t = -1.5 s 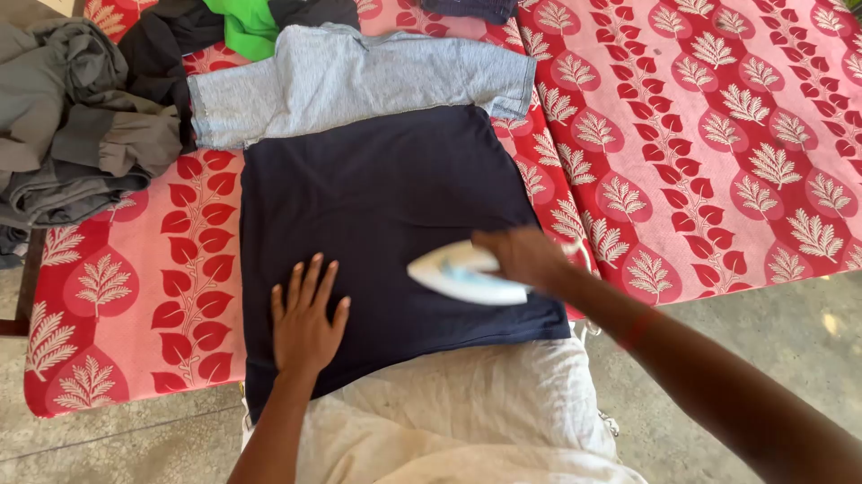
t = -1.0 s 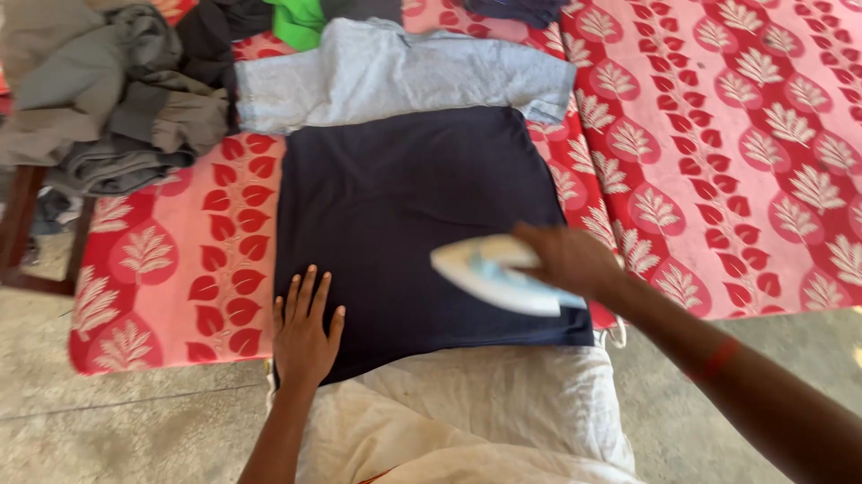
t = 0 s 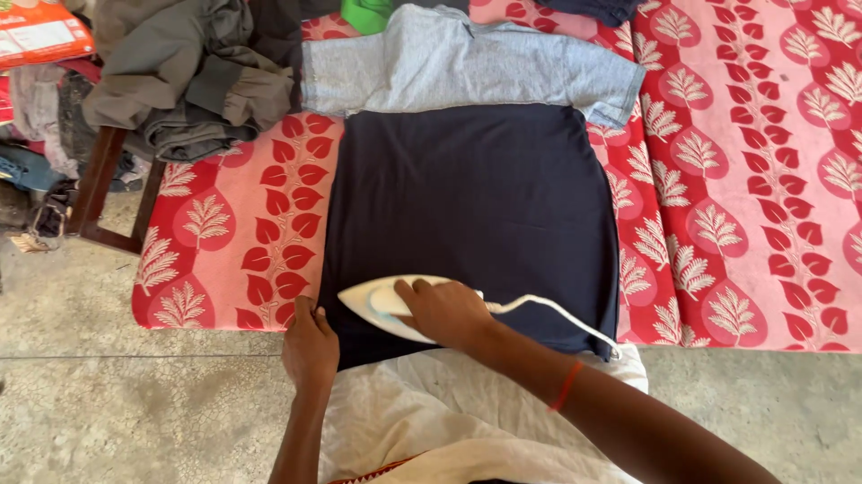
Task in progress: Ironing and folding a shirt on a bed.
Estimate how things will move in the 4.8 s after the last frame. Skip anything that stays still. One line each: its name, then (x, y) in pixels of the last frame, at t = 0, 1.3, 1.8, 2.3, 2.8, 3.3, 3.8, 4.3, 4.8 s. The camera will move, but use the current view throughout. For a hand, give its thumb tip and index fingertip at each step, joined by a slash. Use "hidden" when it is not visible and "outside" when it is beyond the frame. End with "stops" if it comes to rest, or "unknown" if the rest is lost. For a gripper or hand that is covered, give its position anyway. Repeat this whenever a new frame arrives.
white and light blue clothes iron: (404, 307) (456, 150) (385, 166) (379, 194) (428, 160) (488, 155) (526, 170) (550, 192) (544, 246)
left hand: (320, 308)/(312, 307) (375, 250)/(359, 214) stops
right hand: (395, 315)/(401, 285) (458, 134)/(478, 113) (383, 159)/(399, 138) (379, 178)/(391, 156) (422, 136)/(442, 119) (488, 128)/(512, 122) (525, 146)/(549, 132) (556, 169)/(579, 159) (553, 235)/(570, 212)

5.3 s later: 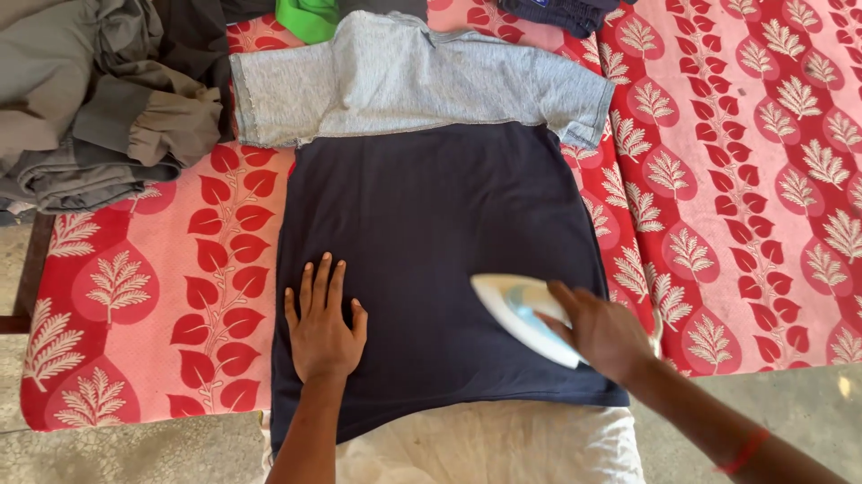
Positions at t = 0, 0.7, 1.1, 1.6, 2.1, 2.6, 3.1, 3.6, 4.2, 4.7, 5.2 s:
white and light blue clothes iron: (533, 316) (513, 343) (523, 188) (512, 352) (441, 289) (378, 337) (366, 369) (547, 294) (629, 301) (509, 199) (524, 173)
left hand: (353, 301)/(340, 261) (353, 301)/(340, 260) (352, 300)/(338, 260) (351, 300)/(338, 260) (302, 315)/(277, 290) (288, 309)/(274, 312) (276, 375)/(269, 373) (329, 316)/(319, 302) (435, 281)/(421, 244) (427, 280)/(419, 242) (424, 280)/(418, 242)
right hand: (541, 313)/(556, 279) (524, 345)/(529, 307) (516, 170)/(537, 154) (526, 354)/(524, 314) (434, 282)/(443, 244) (370, 336)/(382, 303) (355, 393)/(361, 353) (544, 291)/(561, 268) (629, 295)/(636, 268) (509, 180)/(531, 162) (518, 155)/(543, 145)

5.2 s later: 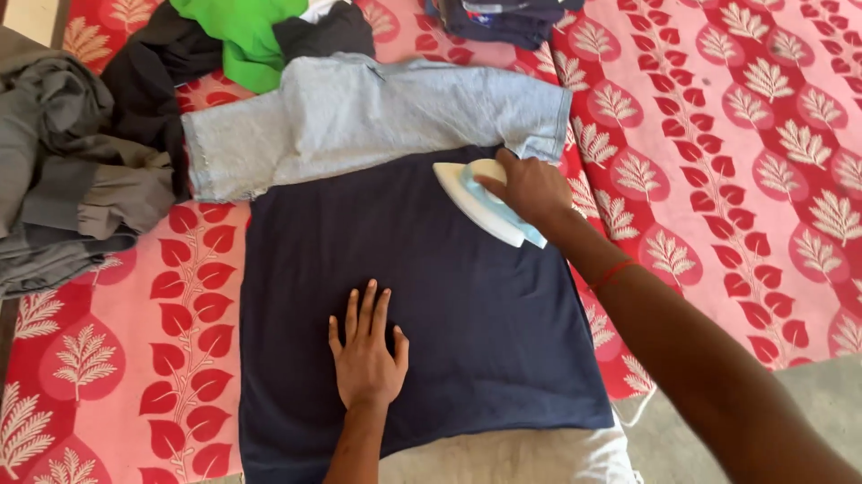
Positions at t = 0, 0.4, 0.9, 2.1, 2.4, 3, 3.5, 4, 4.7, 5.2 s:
white and light blue clothes iron: (485, 202) (494, 256) (552, 411) (510, 249) (497, 225) (516, 267) (536, 347) (526, 351) (485, 223) (488, 206)
right hand: (475, 185)/(502, 170) (490, 255)/(509, 227) (564, 465)/(564, 416) (506, 231)/(508, 201) (495, 201)/(503, 177) (513, 241)/(519, 212) (538, 331)/(543, 298) (528, 334)/(535, 299) (482, 195)/(488, 173) (489, 176)/(501, 155)

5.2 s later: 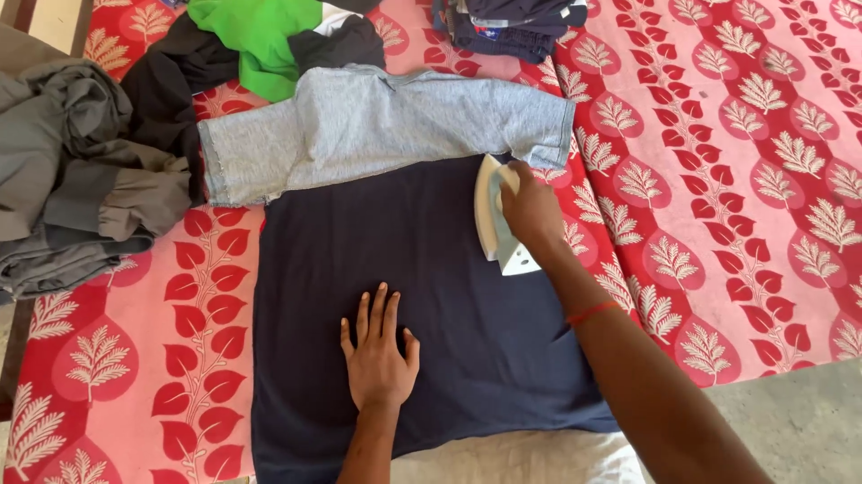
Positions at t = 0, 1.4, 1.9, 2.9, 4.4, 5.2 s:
white and light blue clothes iron: (502, 215) (504, 222) (509, 238) (495, 223) (402, 307) (362, 449)
left hand: (405, 330)/(393, 293) (404, 328)/(393, 291) (404, 328)/(392, 290) (383, 384)/(366, 343) (254, 428)/(243, 427) (293, 463)/(262, 455)
right hand: (504, 186)/(515, 165) (505, 193)/(512, 172) (511, 213)/(517, 190) (497, 221)/(507, 191) (377, 293)/(408, 269) (347, 453)/(367, 406)

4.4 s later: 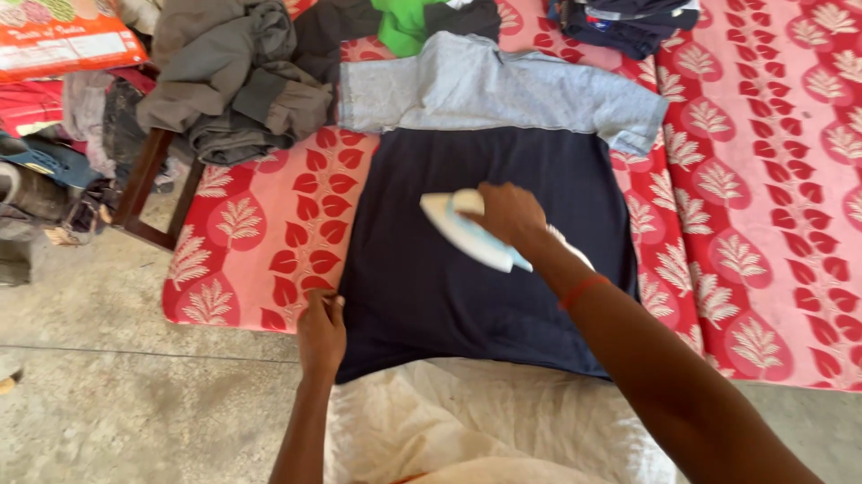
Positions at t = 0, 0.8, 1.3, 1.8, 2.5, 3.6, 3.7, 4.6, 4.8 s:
white and light blue clothes iron: (471, 230) (420, 322) (512, 363) (569, 296) (649, 155) (423, 181) (421, 183) (510, 185) (495, 214)
left hand: (339, 299)/(330, 297) (358, 339)/(335, 330) (348, 327)/(323, 311) (469, 263)/(462, 230) (463, 256)/(454, 225) (456, 255)/(442, 228) (455, 254)/(443, 231) (453, 254)/(444, 224) (447, 257)/(443, 234)
right hand: (455, 210)/(482, 203) (411, 316)/(430, 294) (508, 363)/(520, 335) (570, 297)/(583, 269) (650, 144)/(679, 126) (417, 166)/(438, 151) (411, 179)/(430, 165) (506, 163)/(534, 158) (487, 204)/(508, 194)

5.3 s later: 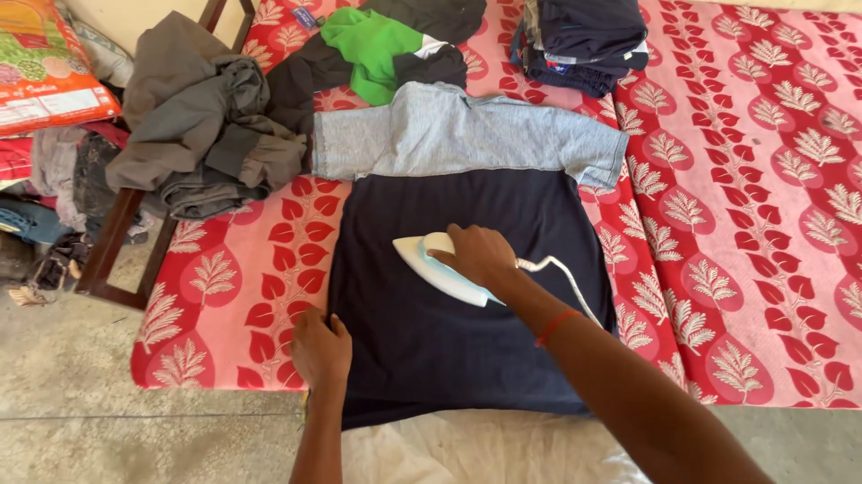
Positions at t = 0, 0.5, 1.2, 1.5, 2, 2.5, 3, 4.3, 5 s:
white and light blue clothes iron: (444, 268) (401, 321) (496, 336) (513, 272) (523, 239) (529, 162) (518, 155) (467, 187) (529, 203)
left hand: (334, 317)/(322, 319) (321, 323)/(310, 322) (342, 300)/(324, 289) (431, 281)/(420, 252) (432, 281)/(419, 247) stops
right hand: (428, 256)/(455, 247) (391, 318)/(411, 295) (494, 319)/(513, 305) (514, 254)/(530, 242) (524, 224)/(537, 204) (533, 140)/(546, 127) (519, 135)/(530, 114) (475, 171)/(481, 149) (536, 187)/(547, 163)

